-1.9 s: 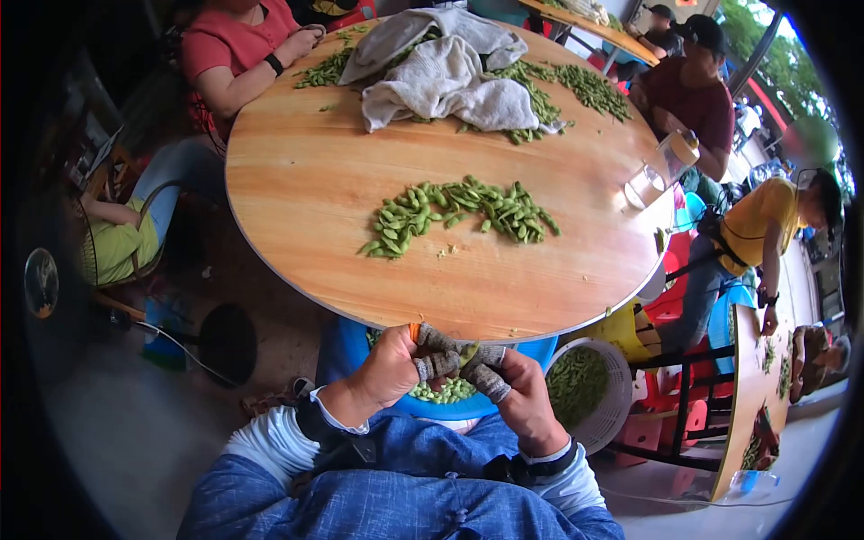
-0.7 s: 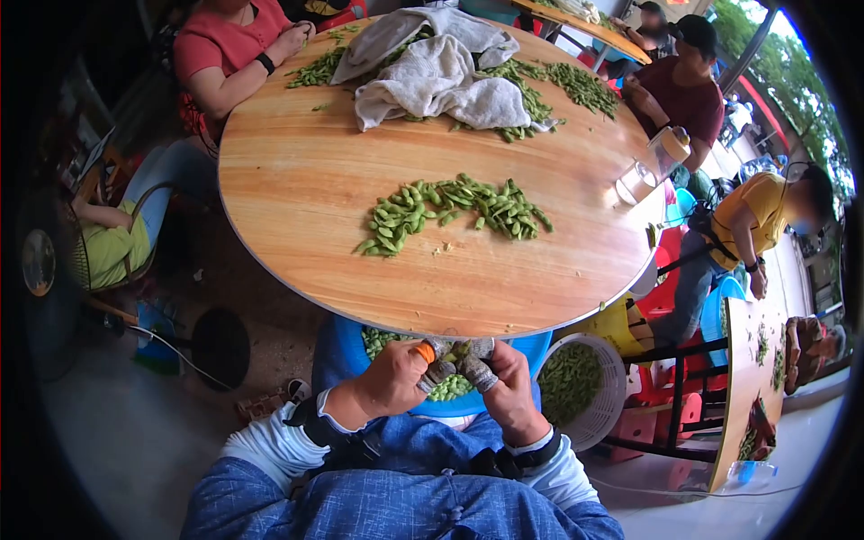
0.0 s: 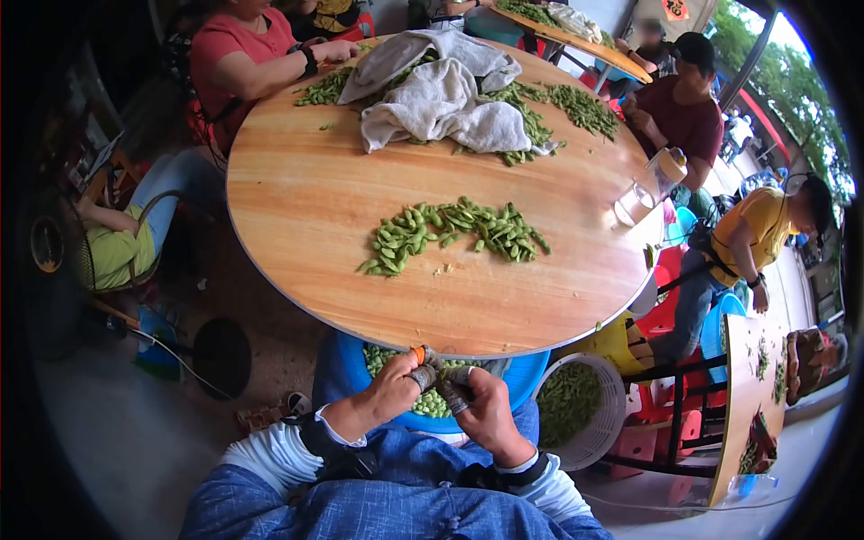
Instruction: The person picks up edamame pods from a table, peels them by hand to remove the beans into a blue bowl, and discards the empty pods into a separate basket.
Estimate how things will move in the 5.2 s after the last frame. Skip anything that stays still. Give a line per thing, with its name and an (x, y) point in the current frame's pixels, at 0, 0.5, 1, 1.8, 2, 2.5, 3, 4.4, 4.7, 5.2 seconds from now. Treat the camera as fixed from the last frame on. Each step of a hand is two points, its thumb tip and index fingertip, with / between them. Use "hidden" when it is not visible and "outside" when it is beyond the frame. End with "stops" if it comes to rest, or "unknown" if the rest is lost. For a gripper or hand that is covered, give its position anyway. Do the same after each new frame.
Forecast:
green edamame pod: (440, 370) (495, 375) hidden hidden hidden hidden hidden hidden hidden hidden
green edamame pod: hidden hidden hidden (464, 327) (462, 335) (463, 353) (469, 356) (455, 365) (444, 374) hidden
left hand: (431, 372)/(441, 370) (446, 395)/(458, 373) (455, 226)/(451, 214) (449, 329)/(445, 308) (452, 350)/(452, 348) (451, 364)/(447, 366) (448, 370)/(455, 362) (446, 373)/(458, 364) (434, 385)/(441, 371) (416, 223)/(406, 218)
right hand: (447, 391)/(448, 380) (508, 376)/(508, 368) (564, 388)/(564, 382) (480, 329)/(466, 322) (472, 340)/(462, 336) (473, 360)/(462, 359) (480, 366)/(467, 361) (458, 378)/(451, 368) (452, 383)/(449, 374) (576, 391)/(578, 382)

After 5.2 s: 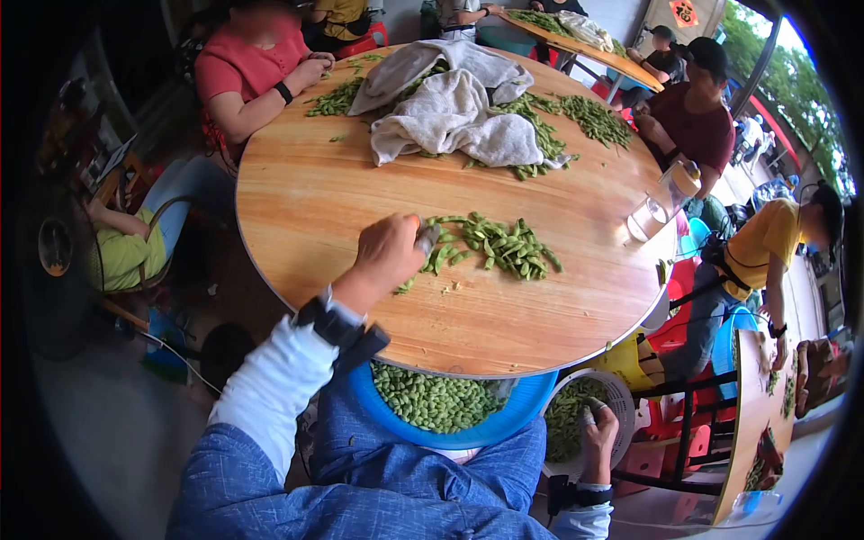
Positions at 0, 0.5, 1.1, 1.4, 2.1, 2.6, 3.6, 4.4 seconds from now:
left hand: (423, 241)/(414, 235) (411, 218)/(417, 213) (460, 380)/(459, 361) (462, 386)/(462, 367) (463, 392)/(468, 379) (469, 400)/(474, 385) (452, 376)/(461, 379) (451, 373)/(463, 377)
right hand: (584, 411)/(586, 401) (539, 394)/(541, 382) (486, 377)/(475, 374) (484, 382)/(472, 374) (480, 396)/(470, 384) (480, 396)/(471, 381) (468, 388)/(464, 377) (469, 397)/(470, 386)

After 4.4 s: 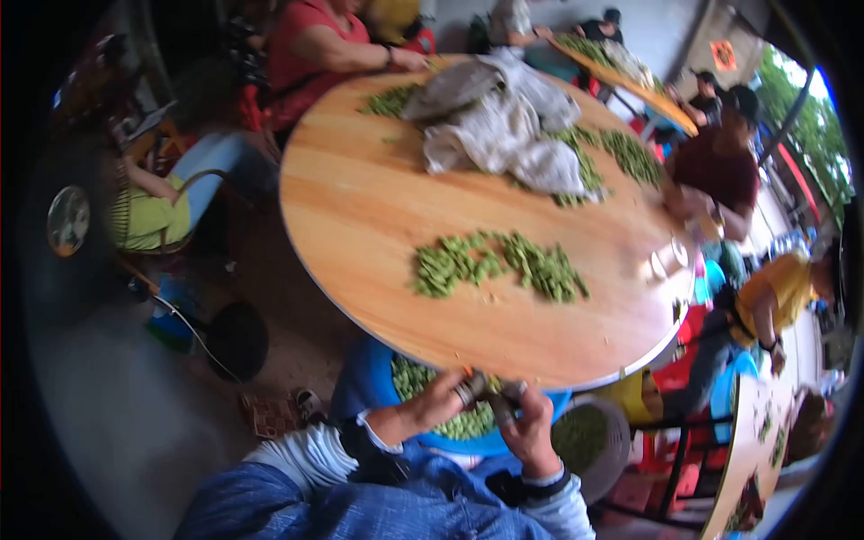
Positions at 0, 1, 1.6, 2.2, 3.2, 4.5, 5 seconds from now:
green edamame pod: (493, 385) (512, 390) hidden hidden hidden hidden hidden
green edamame pod: hidden hidden hidden (489, 339) (501, 394) (491, 394) (483, 399)
left hand: (485, 378)/(494, 384) (466, 410)/(479, 391) (456, 244)/(461, 233) (501, 349)/(499, 334) (471, 401)/(485, 379) (482, 409)/(481, 393) (480, 389)/(489, 396)
right hand: (497, 403)/(500, 392) (507, 400)/(509, 389) (578, 424)/(578, 417) (515, 379)/(506, 356) (518, 403)/(508, 403) (496, 404)/(493, 391) (507, 406)/(498, 394)

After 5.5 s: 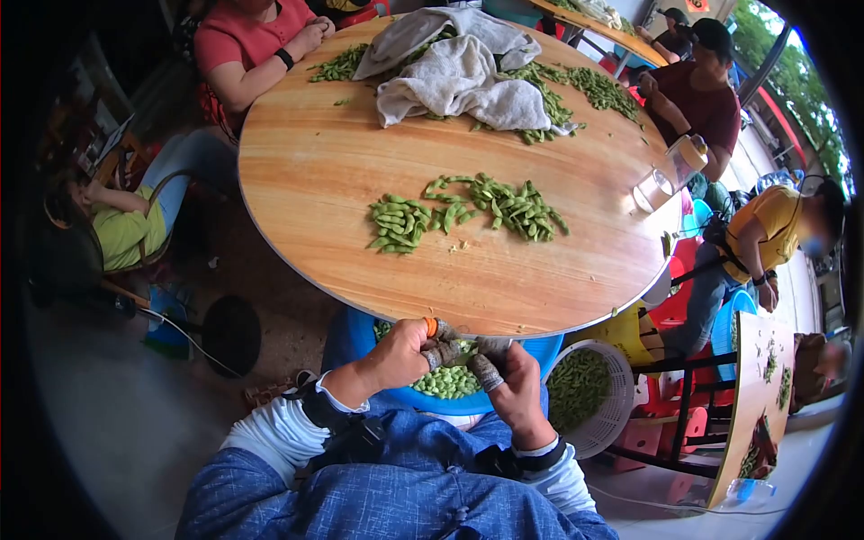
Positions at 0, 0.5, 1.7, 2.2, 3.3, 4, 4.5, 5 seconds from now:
green edamame pod: hidden hidden hidden hidden (471, 301) (475, 307) (482, 327) (480, 336)
left hand: (455, 353)/(466, 343) (452, 356)/(459, 338) (456, 369)/(475, 356) (402, 277)/(414, 254) (463, 309)/(460, 293) (467, 319)/(474, 294) (444, 339)/(461, 321) (443, 347)/(451, 336)
right hand: (474, 361)/(473, 349) (471, 360)/(471, 343) (477, 369)/(477, 356) (606, 390)/(611, 383) (491, 322)/(487, 295) (494, 309)/(485, 294) (500, 340)/(487, 332) (499, 341)/(488, 333)

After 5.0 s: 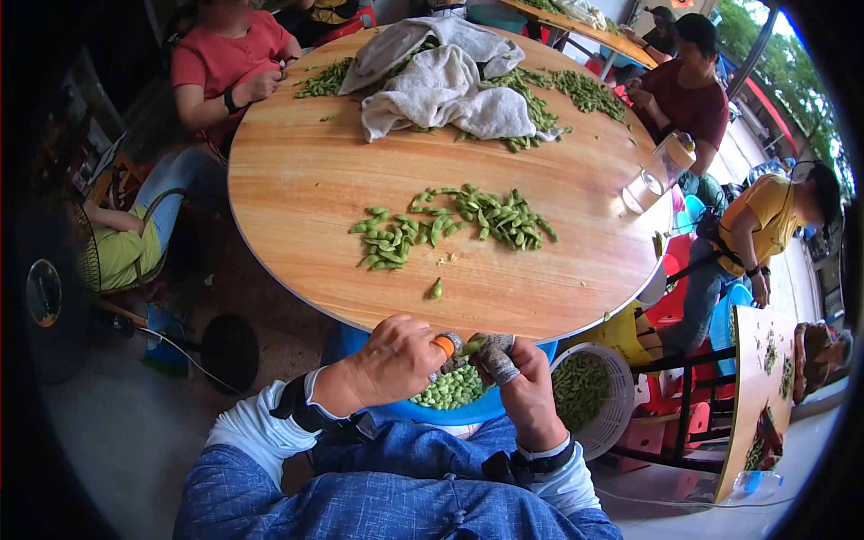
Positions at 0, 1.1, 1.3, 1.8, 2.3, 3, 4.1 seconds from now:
green edamame pod: (468, 348) (466, 354) (471, 347) (473, 350) (456, 352) (455, 350) (496, 363)
left hand: (432, 361)/(440, 349) (449, 343)/(459, 362) (461, 363)/(469, 365) (461, 368)/(475, 346) (453, 361)/(462, 356) (448, 350)/(456, 348) (446, 360)/(459, 356)
right hand: (487, 353)/(476, 345) (482, 359)/(471, 348) (483, 355)/(475, 347) (473, 367)/(465, 352) (464, 368)/(465, 353) (462, 373)/(460, 358) (494, 376)/(495, 366)

